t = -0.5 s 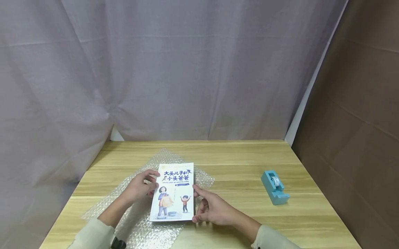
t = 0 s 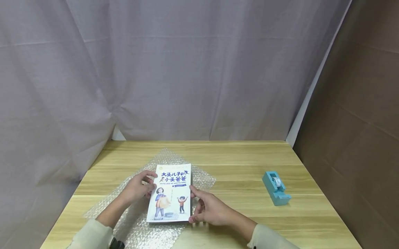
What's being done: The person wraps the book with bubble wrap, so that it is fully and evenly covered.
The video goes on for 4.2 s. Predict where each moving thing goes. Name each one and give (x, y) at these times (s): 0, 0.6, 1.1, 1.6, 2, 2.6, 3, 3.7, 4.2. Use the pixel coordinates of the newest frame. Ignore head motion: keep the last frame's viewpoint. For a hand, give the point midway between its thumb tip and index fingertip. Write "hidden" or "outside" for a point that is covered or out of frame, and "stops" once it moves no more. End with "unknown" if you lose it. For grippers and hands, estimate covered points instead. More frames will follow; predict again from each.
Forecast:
white illustrated children's book: (171, 192) (166, 192) (164, 193) (163, 192) stops
left hand: (164, 181) (159, 183) (158, 182) (157, 181) stops
right hand: (197, 200) (191, 201) (190, 202) (187, 201) (186, 202) stops

